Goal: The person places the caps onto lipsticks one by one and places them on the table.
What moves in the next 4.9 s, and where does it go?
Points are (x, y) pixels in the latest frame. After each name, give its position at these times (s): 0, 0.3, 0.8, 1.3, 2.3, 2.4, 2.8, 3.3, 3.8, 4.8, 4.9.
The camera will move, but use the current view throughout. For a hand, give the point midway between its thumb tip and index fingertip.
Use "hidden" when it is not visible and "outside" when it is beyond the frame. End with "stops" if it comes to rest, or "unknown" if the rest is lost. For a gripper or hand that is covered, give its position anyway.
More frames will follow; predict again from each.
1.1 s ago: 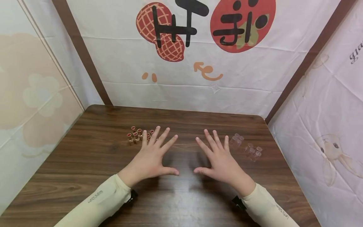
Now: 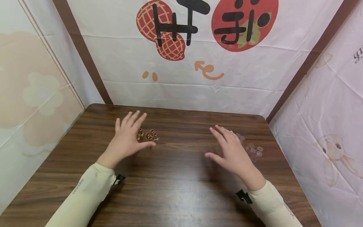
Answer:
gold lipstick tube: (130, 136) (130, 136) (130, 136) (130, 136) (129, 136) (128, 135) (123, 131) (124, 126) (132, 123) (146, 128) (147, 127)
clear plastic lipstick cap: (260, 149) (260, 149) (260, 149) (260, 149) (260, 149) (260, 149) (261, 147) (261, 138) (261, 130) (242, 127) (240, 127)
left hand: (144, 129) (133, 126) (126, 132) (127, 140) (124, 138) (122, 137) (117, 133) (117, 129) (122, 126) (136, 129) (137, 130)
right hand: (201, 142) (210, 136) (225, 129) (241, 129) (252, 145) (252, 146) (252, 149) (255, 136) (256, 128) (237, 127) (236, 128)

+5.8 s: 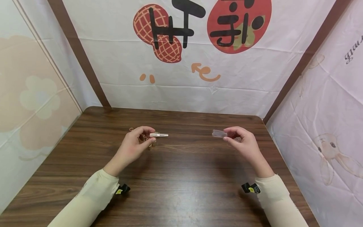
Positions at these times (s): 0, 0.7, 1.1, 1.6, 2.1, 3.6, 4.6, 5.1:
gold lipstick tube: (159, 135) (170, 137) (174, 136) (178, 138) (179, 139) (179, 138) (176, 140) (174, 139)
clear plastic lipstick cap: (220, 134) (208, 137) (201, 137) (195, 139) (190, 139) (188, 137) (179, 136) (175, 134)
left hand: (148, 136) (158, 139) (161, 139) (166, 140) (168, 141) (169, 141) (160, 146) (151, 145)
right hand: (216, 135) (206, 138) (198, 138) (192, 139) (187, 139) (185, 137) (174, 132) (167, 131)

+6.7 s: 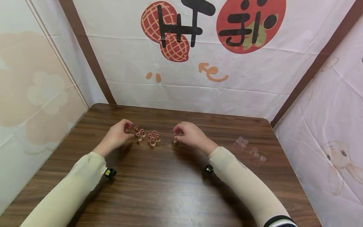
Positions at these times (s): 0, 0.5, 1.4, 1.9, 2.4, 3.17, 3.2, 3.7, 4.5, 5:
gold lipstick tube: (136, 130) (137, 130) (137, 130) (130, 125) (130, 123) (143, 124) (144, 123) (149, 127) (157, 128) (160, 132)
left hand: (126, 129) (130, 131) (131, 132) (125, 128) (124, 125) (135, 125) (135, 126) (139, 130) (146, 131) (151, 133)
right hand: (167, 135) (172, 133) (193, 129) (205, 129) (208, 128) (234, 133) (235, 134) (239, 137) (239, 139) (239, 140)

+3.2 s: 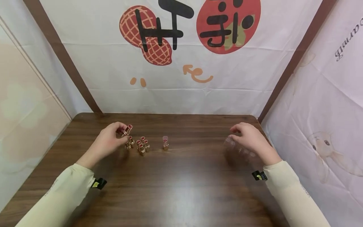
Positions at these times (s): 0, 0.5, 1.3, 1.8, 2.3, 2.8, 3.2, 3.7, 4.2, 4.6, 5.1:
gold lipstick tube: (128, 130) (133, 134) (141, 134) (145, 137) (144, 135) (146, 135) (147, 134) (150, 132) (155, 131) (157, 128) (161, 130)
clear plastic lipstick cap: (233, 141) (233, 141) (235, 138) (234, 138) (237, 132) (225, 128) (220, 128) (209, 129) (200, 130) (193, 128) (183, 130)
left hand: (121, 133) (124, 137) (132, 138) (137, 139) (136, 139) (138, 139) (138, 138) (140, 134) (144, 133) (147, 131) (150, 133)
right hand: (223, 133) (226, 136) (227, 138) (227, 139) (232, 128) (223, 128) (217, 129) (206, 131) (198, 131) (191, 129) (181, 130)

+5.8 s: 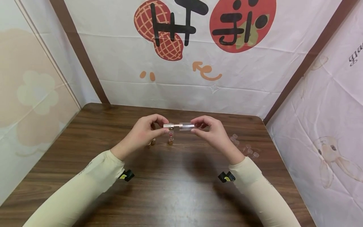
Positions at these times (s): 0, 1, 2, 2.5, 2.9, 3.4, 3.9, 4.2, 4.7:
gold lipstick tube: (172, 126) (174, 127) (176, 127) (177, 132) (179, 135) (181, 135) (183, 136) (182, 139) (181, 140)
clear plastic lipstick cap: (187, 127) (183, 127) (181, 125) (180, 127) (181, 130) (182, 130) (184, 131) (182, 133) (182, 134)
left hand: (161, 129) (165, 129) (165, 131) (168, 136) (164, 137) (152, 135) (139, 134) (133, 134) (126, 133)
right hand: (184, 127) (180, 128) (178, 124) (173, 125) (173, 125) (173, 126) (174, 129) (174, 132) (174, 133)

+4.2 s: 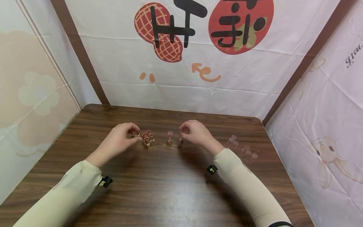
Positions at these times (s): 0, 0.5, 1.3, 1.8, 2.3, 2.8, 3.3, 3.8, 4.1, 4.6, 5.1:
gold lipstick tube: (133, 135) (133, 135) (133, 136) (133, 137) (131, 137) (126, 138) (127, 139) (130, 135) (134, 135) (139, 132) (147, 130)
clear plastic lipstick cap: (254, 158) (254, 158) (254, 158) (254, 158) hidden hidden hidden (254, 157) (253, 157) (258, 153) (242, 133)
left hand: (133, 134) (125, 133) (128, 139) (128, 140) (126, 140) (120, 141) (119, 142) (121, 140) (125, 137) (130, 134) (137, 131)
right hand: (174, 132) (173, 134) (175, 132) (186, 128) (201, 130) (224, 139) (244, 148) (246, 153) (244, 153) (250, 154) (239, 134)

